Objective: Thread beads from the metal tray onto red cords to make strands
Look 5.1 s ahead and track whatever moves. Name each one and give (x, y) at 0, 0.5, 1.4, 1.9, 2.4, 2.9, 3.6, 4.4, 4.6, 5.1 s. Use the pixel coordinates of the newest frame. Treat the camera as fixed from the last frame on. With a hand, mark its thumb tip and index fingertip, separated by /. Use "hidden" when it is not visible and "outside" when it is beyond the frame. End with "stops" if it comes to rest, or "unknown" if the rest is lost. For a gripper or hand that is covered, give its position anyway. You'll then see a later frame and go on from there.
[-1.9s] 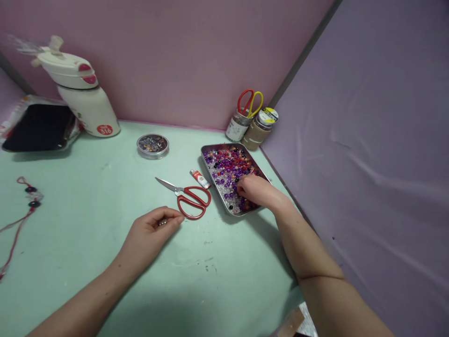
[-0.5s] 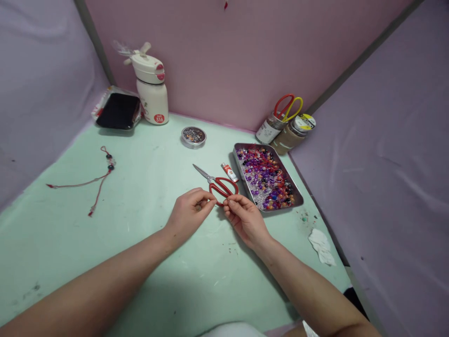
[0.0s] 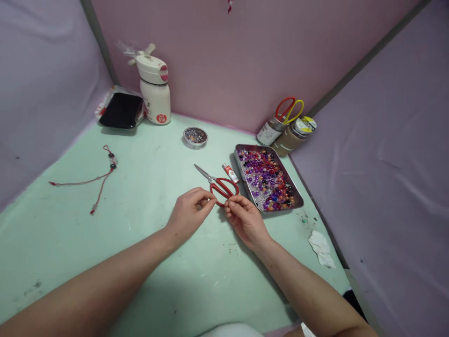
right hand: (229, 203)/(231, 200) (229, 203)/(231, 201) (226, 206)/(228, 203) (224, 209)/(227, 206) (226, 209)/(229, 202) (219, 216)/(212, 215) (222, 215)/(217, 217) (229, 206)/(231, 203) stops

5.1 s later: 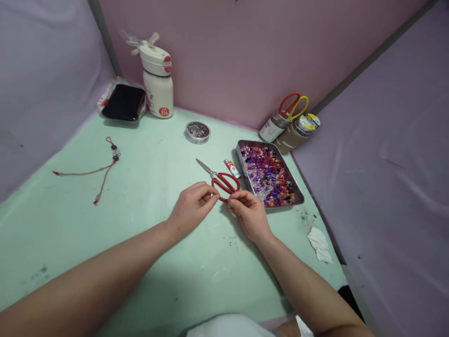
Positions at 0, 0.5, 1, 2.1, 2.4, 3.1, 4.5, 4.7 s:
left hand: (215, 196)/(219, 198) (216, 197)/(220, 199) (218, 196)/(219, 198) (219, 198)/(221, 202) (219, 200)/(221, 203) (225, 204)/(227, 206) (194, 172)/(196, 171) (191, 170)/(193, 168)
right hand: (231, 201)/(233, 198) (230, 201)/(232, 198) (230, 202)/(232, 199) (232, 202)/(234, 199) (233, 203)/(234, 199) (234, 203)/(231, 203) outside/(222, 334) (207, 231)/(203, 225)

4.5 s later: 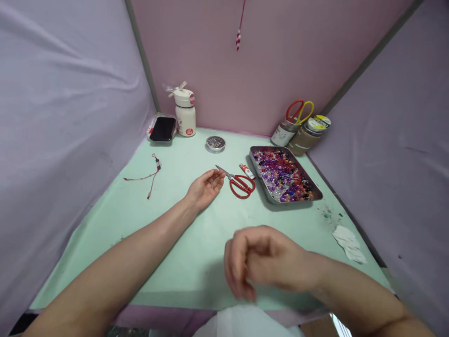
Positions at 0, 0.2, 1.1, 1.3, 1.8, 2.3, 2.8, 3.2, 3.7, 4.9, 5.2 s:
left hand: (214, 173)/(216, 171) (213, 171)/(214, 169) (230, 179)/(232, 181) (230, 181)/(231, 182) (232, 182)/(233, 184) (235, 185)/(236, 186) (237, 187)/(237, 190) (238, 186)/(237, 188) (236, 187)/(236, 190) stops
right hand: (249, 265)/(240, 272) (227, 209)/(224, 209) (251, 183)/(248, 184) (249, 190)/(245, 191) (250, 195)/(245, 188) (248, 191)/(246, 192) stops

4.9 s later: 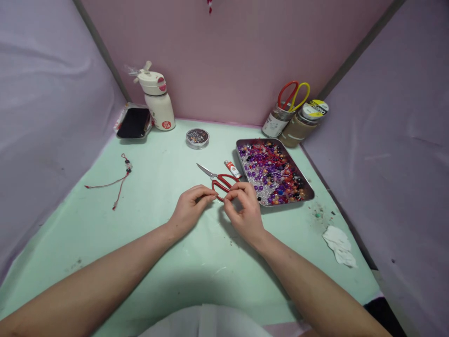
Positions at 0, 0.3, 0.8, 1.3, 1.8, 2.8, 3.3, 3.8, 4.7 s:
clear thread with small beads: hidden hidden hidden hidden (221, 219) (217, 215) (212, 212) stops
left hand: (214, 196)/(217, 196) (214, 196)/(217, 197) (214, 196)/(217, 197) (218, 199)/(219, 200) (218, 201)/(220, 202) (217, 200)/(220, 203) (214, 191)/(216, 196) (204, 186)/(205, 186) (217, 197)/(217, 197)
right hand: (229, 199)/(227, 200) (228, 199)/(227, 201) (227, 199)/(226, 201) (226, 197)/(224, 199) (220, 202)/(226, 192) (219, 203)/(225, 203) (223, 201)/(223, 205) (220, 202)/(224, 193) (225, 202)/(223, 205)

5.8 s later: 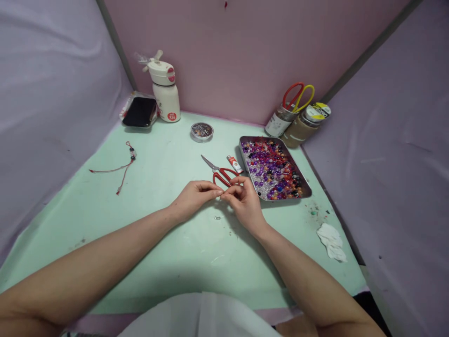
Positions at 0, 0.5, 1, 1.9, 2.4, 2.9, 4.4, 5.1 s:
clear thread with small beads: (217, 218) (215, 219) (214, 213) (214, 206) (209, 207) (210, 203) (218, 197) (228, 207)
left hand: (223, 193)/(223, 195) (222, 192)/(222, 194) (220, 189)/(220, 191) (220, 190)/(219, 192) (211, 176)/(209, 177) (204, 169)/(204, 172) (224, 191)/(224, 189) (228, 204)/(229, 202)
right hand: (223, 194)/(232, 184) (221, 195)/(229, 186) (220, 193)/(223, 199) (219, 195)/(220, 197) (216, 204)/(215, 208) (212, 208)/(212, 199) (222, 195)/(222, 199) (243, 183)/(243, 188)

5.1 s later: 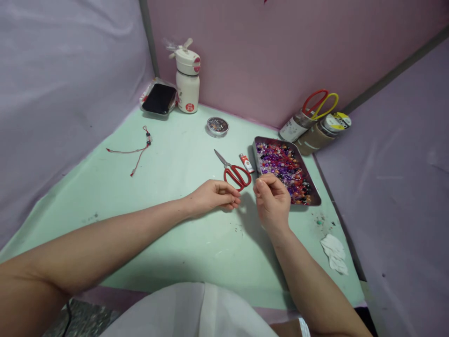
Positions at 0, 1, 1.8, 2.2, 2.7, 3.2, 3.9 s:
left hand: (240, 199)/(240, 198) (239, 191)/(237, 191) (240, 190)/(237, 193) (239, 191)/(238, 195) (238, 194)/(238, 196) (239, 192)/(239, 195) (263, 177)/(256, 177)
right hand: (258, 181)/(257, 186) (239, 187)/(238, 186) (242, 185)/(242, 186) (240, 186)/(236, 182) (241, 186)/(238, 189) (239, 187)/(236, 189) (236, 187)/(234, 181)

